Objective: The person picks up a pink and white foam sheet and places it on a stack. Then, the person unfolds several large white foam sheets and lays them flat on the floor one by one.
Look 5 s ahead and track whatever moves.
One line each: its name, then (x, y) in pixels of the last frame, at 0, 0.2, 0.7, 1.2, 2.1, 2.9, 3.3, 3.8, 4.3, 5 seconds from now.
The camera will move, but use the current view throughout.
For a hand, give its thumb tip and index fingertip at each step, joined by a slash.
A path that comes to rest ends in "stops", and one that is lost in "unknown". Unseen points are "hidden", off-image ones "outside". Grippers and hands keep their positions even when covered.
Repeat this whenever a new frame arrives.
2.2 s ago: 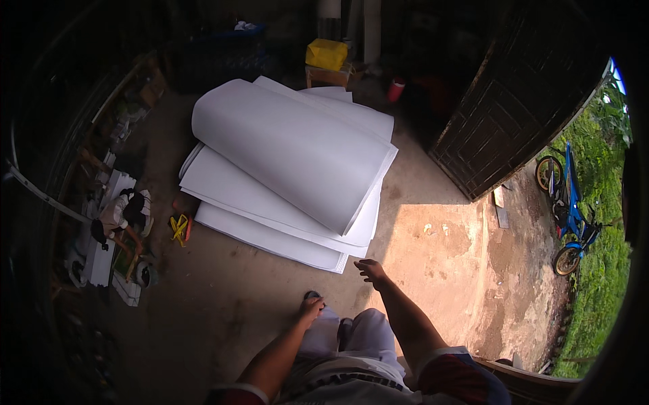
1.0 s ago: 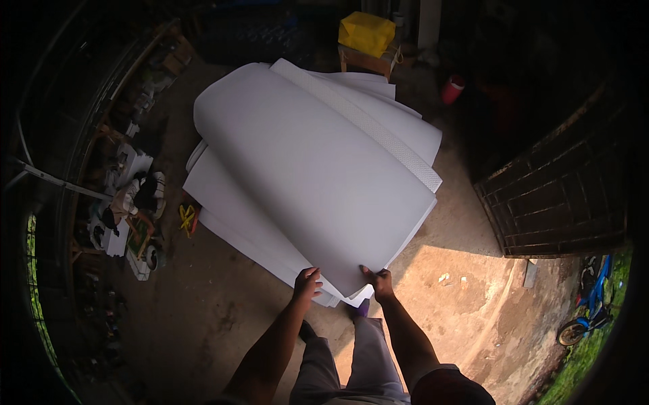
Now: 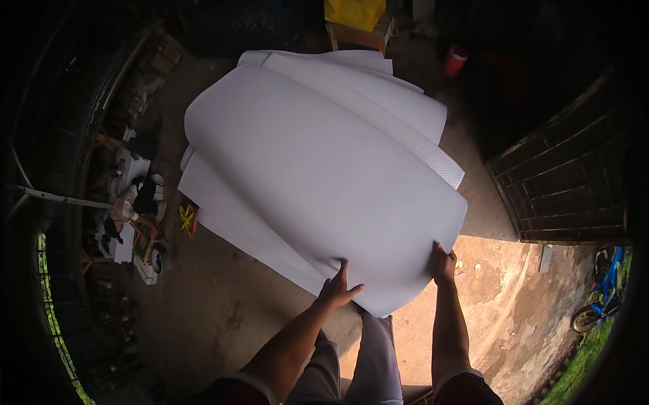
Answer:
large white foam sheet: (385, 125) (383, 121) (370, 166) (352, 206) (332, 210) (297, 278) (308, 285) (297, 258) (269, 323) (258, 317)
large white foam sheet: (324, 182) (323, 189) (284, 256) (262, 282) (268, 311) (256, 370) (242, 364) (234, 346) (193, 381) (203, 381)
left hand: (363, 288)/(345, 260) (343, 306)/(323, 289) (390, 369)/(386, 338) (347, 372)/(355, 364) (312, 366)/(321, 367) (319, 401)/(296, 392) (308, 396)/(283, 394) (289, 399)/(272, 396) (294, 400)/(285, 396) (308, 390)/(301, 390)
right hand: (438, 244)/(435, 241) (416, 289)/(417, 284) (360, 349)/(371, 338) (410, 336)/(395, 326) (365, 364)/(363, 348) (342, 400)/(333, 394) (315, 400)/(309, 388) (351, 337)/(348, 324) outside outside

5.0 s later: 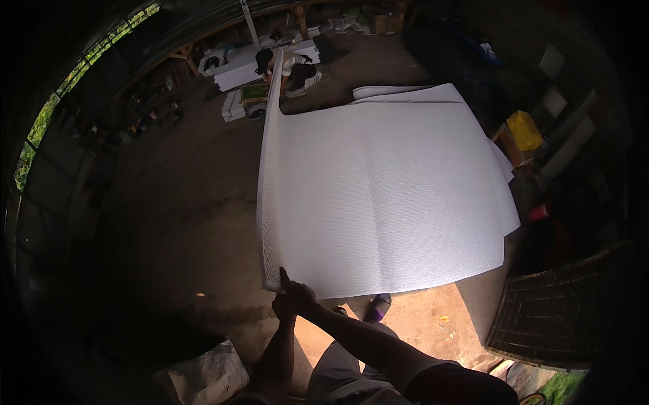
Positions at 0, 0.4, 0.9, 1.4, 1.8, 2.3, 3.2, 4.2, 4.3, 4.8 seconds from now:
large white foam sheet: (365, 197) (353, 199) (354, 204) (372, 201) (394, 204) (419, 212) (428, 194) (277, 202) (259, 197) (235, 174)
large white foam sheet: (264, 192) (258, 200) (246, 191) (303, 185) (348, 181) (396, 178) (352, 174) (385, 177) (368, 171) (324, 171)
left hand: (294, 297)/(283, 293) (269, 288)/(265, 294) (267, 289)/(262, 296) (270, 293)/(267, 282) (297, 280)/(289, 288) (317, 285)/(309, 281) (300, 284)/(297, 284) (257, 284)/(248, 270) (242, 282)/(234, 270) (203, 268)/(210, 278)
right hand: (281, 293)/(282, 267) (328, 307)/(325, 296) (386, 310)/(390, 303) (438, 290)/(443, 290) (452, 265)/(456, 273) (457, 271)/(462, 283) (479, 253)/(481, 248) (296, 280)/(299, 275) (274, 275)/(281, 276) (209, 264)/(208, 260)

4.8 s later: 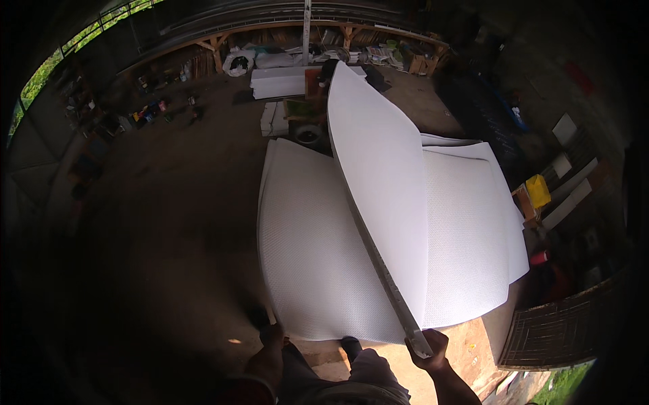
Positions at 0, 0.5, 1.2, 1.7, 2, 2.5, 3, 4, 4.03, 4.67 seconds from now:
large white foam sheet: (370, 223) (268, 217) (96, 238) (97, 228) (90, 238) (60, 229) (45, 207) stops
large white foam sheet: (461, 233) (334, 245) stops
left hand: (278, 319)/(283, 328) (200, 207)/(224, 213) (60, 210)/(75, 170) (81, 221)/(78, 205) (78, 234)/(75, 228) (45, 213)/(42, 206) (35, 198)/(32, 191) (35, 234)/(29, 220) (37, 235)/(33, 223) (24, 207)/(24, 203)
right hand: (408, 339)/(413, 335) (267, 339)/(253, 320) (122, 327)/(111, 307) (99, 287)/(94, 272) (94, 300)/(91, 291) (90, 303)/(95, 307) (66, 285)/(66, 286) (48, 245)/(46, 237) (48, 244)/(46, 236) (80, 286)/(79, 280)

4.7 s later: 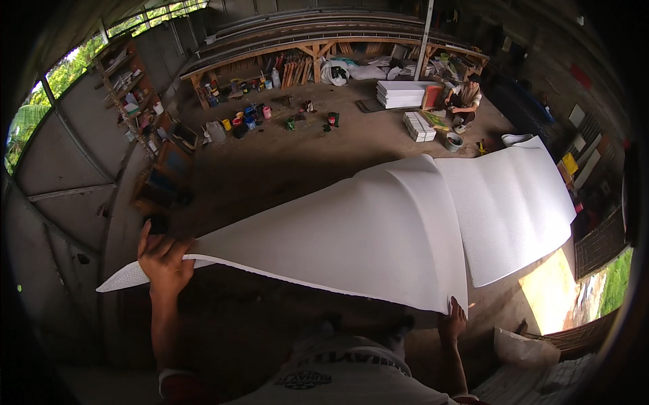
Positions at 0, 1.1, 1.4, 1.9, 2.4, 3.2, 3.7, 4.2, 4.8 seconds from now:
large white foam sheet: (350, 233) (246, 319) (248, 324) (236, 322) (230, 310) (275, 293) (279, 293) (279, 294) (284, 294)
left hand: (190, 252)/(187, 241) (141, 392)/(142, 375) (183, 383)/(187, 382) (165, 342)/(163, 337) (163, 352)/(159, 349) (212, 362)/(215, 361) (212, 355)/(211, 352) (224, 357)/(224, 358) (262, 367)/(262, 368)
right hand: (441, 310)/(451, 297) (363, 347)/(349, 338) (353, 356)/(339, 349) (353, 381)/(346, 365) (309, 372)/(308, 362) (334, 354)/(332, 344) (325, 360)/(323, 349) (326, 356)/(325, 346) (331, 356)/(329, 347)

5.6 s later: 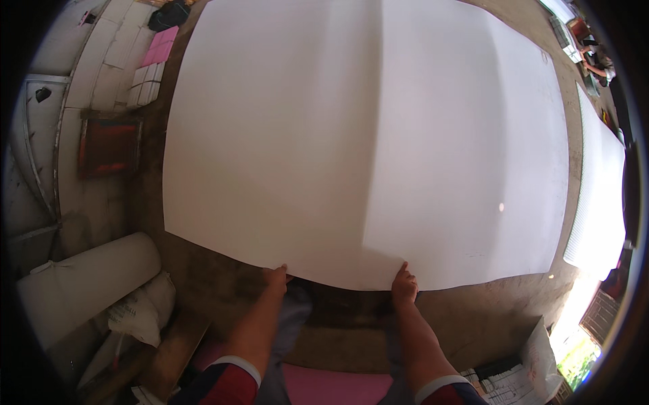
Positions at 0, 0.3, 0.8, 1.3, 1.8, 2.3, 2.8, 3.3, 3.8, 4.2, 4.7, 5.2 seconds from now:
large white foam sheet: (370, 142) (370, 142) (369, 147) (372, 137) (418, 84) stops
left hand: (284, 265)/(273, 261) (286, 264)/(275, 262) (287, 256)/(279, 257) (288, 261)/(286, 264) (339, 316)/(333, 318) (407, 344)/(392, 339) (519, 339)/(510, 329) (565, 303)/(559, 297) (588, 281)/(585, 276) (597, 292)/(596, 287) (604, 282)/(603, 278) unknown
right hand: (402, 277)/(408, 261) (401, 275)/(406, 259) (397, 265)/(403, 250) (399, 267)/(403, 251) (411, 316)/(416, 303) (510, 374)/(512, 363) (535, 378)/(538, 368) (578, 348)/(578, 342) (589, 340)/(589, 336) (587, 337)/(586, 335) unknown

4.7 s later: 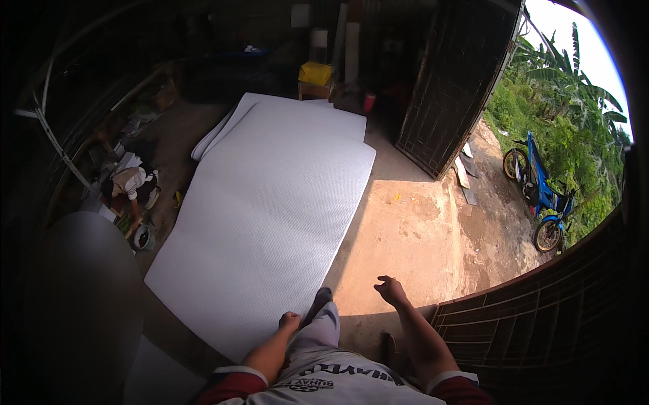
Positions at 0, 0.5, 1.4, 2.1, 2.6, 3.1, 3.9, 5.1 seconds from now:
large white foam sheet: (264, 223) (264, 223) (307, 177) (313, 139) (285, 145) (260, 178) (170, 301) (143, 403)
left hand: (302, 316)/(297, 319) (336, 228)/(328, 229) (347, 201)/(335, 201) (368, 148)/(349, 140) (343, 161)/(330, 151) (311, 163)/(307, 167) (189, 280)/(196, 270) unknown
right hand: (375, 286)/(380, 278) (373, 210)/(378, 209) (364, 185)/(372, 192) (357, 170)/(355, 167) (334, 128)/(334, 121) (331, 158)/(328, 156) (254, 298)/(228, 290) (263, 386)/(240, 386)

